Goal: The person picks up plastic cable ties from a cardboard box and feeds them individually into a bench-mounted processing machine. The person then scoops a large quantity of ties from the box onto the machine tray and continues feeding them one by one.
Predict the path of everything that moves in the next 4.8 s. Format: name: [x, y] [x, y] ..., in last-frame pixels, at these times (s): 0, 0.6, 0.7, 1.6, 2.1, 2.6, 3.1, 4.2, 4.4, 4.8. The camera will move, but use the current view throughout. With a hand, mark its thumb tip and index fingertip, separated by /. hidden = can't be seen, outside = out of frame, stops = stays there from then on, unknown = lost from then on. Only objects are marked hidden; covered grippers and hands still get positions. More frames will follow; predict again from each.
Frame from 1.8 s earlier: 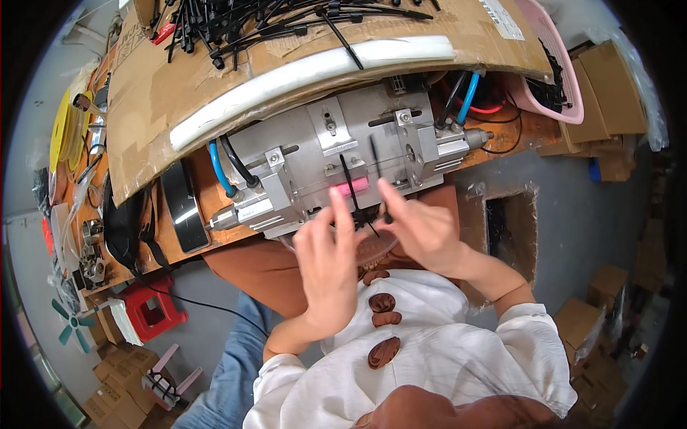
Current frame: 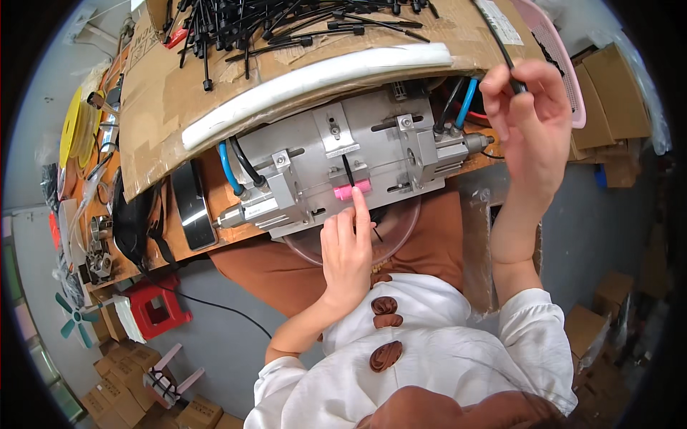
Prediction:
black cable tie: [502, 49] [355, 191] [354, 189] hidden hidden hidden hidden hidden hidden hidden
black cable tie: [205, 59] [205, 59] [208, 73] [345, 193] [352, 185] hidden hidden hidden hidden hidden
black cable tie: hidden hidden hidden hidden [443, 99] [352, 188] [360, 200] hidden hidden hidden
black cable tie: hidden hidden hidden hidden [318, 28] [318, 28] [344, 39] [350, 184] [351, 185] [359, 191]
black cable tie: hidden hidden hidden hidden hidden hidden hidden [442, 8] [471, 26] [383, 178]
left hand: [363, 226]/[359, 187] [212, 91]/[206, 62] [215, 80]/[211, 58] [359, 240]/[347, 195] [362, 230]/[355, 185] [334, 240]/[321, 192] [346, 43]/[340, 27] [357, 234]/[354, 190] [355, 233]/[353, 188] [309, 176]/[307, 122]
right hand: [511, 95]/[497, 68] [374, 234]/[360, 198] [369, 230]/[355, 194] outside [425, 176]/[432, 141] [364, 229]/[352, 191] [368, 23]/[360, 13] [476, 2]/[449, 8] [517, 56]/[488, 31] [385, 230]/[385, 185]

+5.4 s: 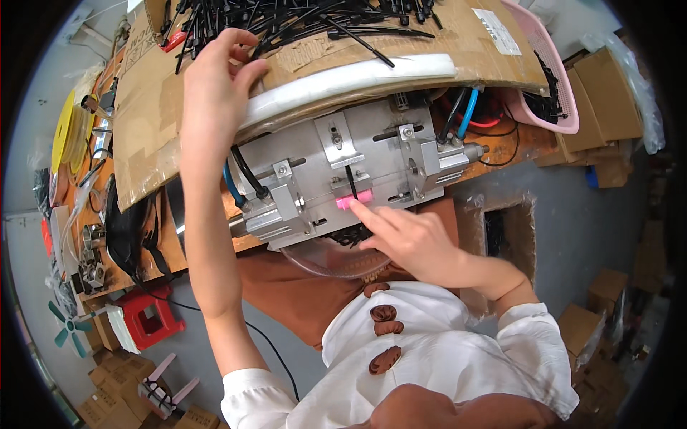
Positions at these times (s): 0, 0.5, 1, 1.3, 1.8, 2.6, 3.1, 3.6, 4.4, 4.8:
black cable tie: hidden hidden hidden [277, 62] [308, 186] [357, 202] hidden hidden hidden hidden
black cable tie: hidden hidden hidden [351, 4] [485, 18] [380, 192] [352, 195] [361, 204] hidden hidden
black cable tie: hidden hidden hidden hidden hidden hidden [276, 38] [268, 96] [365, 210] hidden
black cable tie: hidden hidden hidden hidden hidden hidden hidden [327, 33] [397, 200] hidden
black cable tie: hidden hidden [366, 49] [366, 49] [366, 49] [366, 49] [366, 49] [366, 49] [366, 49] [348, 54]
left hand: [255, 62]/[250, 47] [221, 69]/[221, 58] [279, 58]/[285, 45] [259, 80]/[264, 70] [319, 235]/[311, 189] [289, 133]/[310, 87] [258, 59]/[272, 43] [252, 159]/[250, 132] [345, 174]/[359, 130] [307, 87]/[330, 63]
right hand: [367, 235]/[355, 194] [305, 8]/[311, 6] [389, 35]/[396, 28] [373, 15]/[375, 12] [503, 19]/[471, 3] [386, 238]/[385, 199] [363, 239]/[353, 201] [346, 24]/[350, 18] [397, 233]/[398, 195] [428, 189]/[422, 167]

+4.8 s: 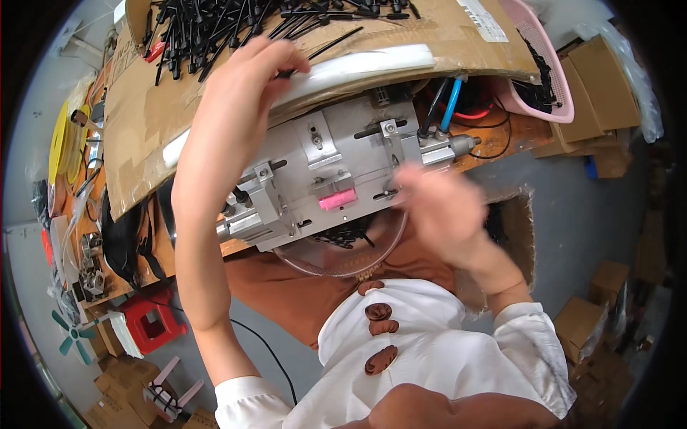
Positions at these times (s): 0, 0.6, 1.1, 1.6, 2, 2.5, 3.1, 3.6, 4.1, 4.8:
black cable tie: [323, 49] [340, 194] [340, 192] [348, 217] hidden hidden hidden hidden hidden hidden
black cable tie: hidden hidden [399, 14] [350, 197] [341, 197] [347, 201] hidden hidden hidden hidden
black cable tie: hidden hidden hidden hidden hidden [184, 100] [341, 192] hidden hidden hidden
black cable tie: hidden hidden hidden hidden hidden hidden hidden [343, 197] [340, 207] [358, 175]
black cable tie: hidden hidden hidden hidden hidden [359, 47] [359, 47] [364, 49] [306, 124] [304, 148]
left hand: [287, 86]/[308, 60] [352, 241]/[345, 199] [348, 235]/[342, 194] [269, 7]/outside [221, 21]/outside [210, 163]/[192, 111] [353, 231]/[347, 192] [313, 42]/[322, 38] [290, 171]/[301, 137] [284, 175]/[285, 160]
right hand: [416, 186]/[409, 163] [322, 11]/[324, 10] outside [372, 237]/[360, 208] [362, 236]/[347, 204] [365, 9]/[364, 1] outside [361, 238]/[344, 205] [356, 233]/[345, 196] [381, 201]/[379, 188]

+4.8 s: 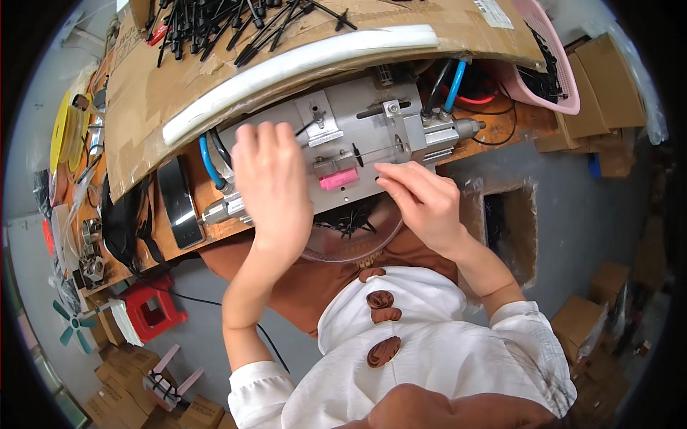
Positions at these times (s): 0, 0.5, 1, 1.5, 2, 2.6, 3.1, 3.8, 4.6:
black cable tie: [304, 129] [288, 201] [307, 212] [376, 257] [442, 270] [440, 276] stops
left hand: [283, 156]/[284, 141] [297, 223]/[281, 213] [317, 236]/[310, 229] [371, 269]/[368, 255] [424, 283]/[427, 273] [428, 290]/[433, 277] stops
right hand: [381, 182]/[379, 169] [364, 168]/[364, 159] [367, 180]/[357, 157] [397, 234]/[391, 234] [442, 273]/[434, 268] [439, 275]/[433, 272] stops

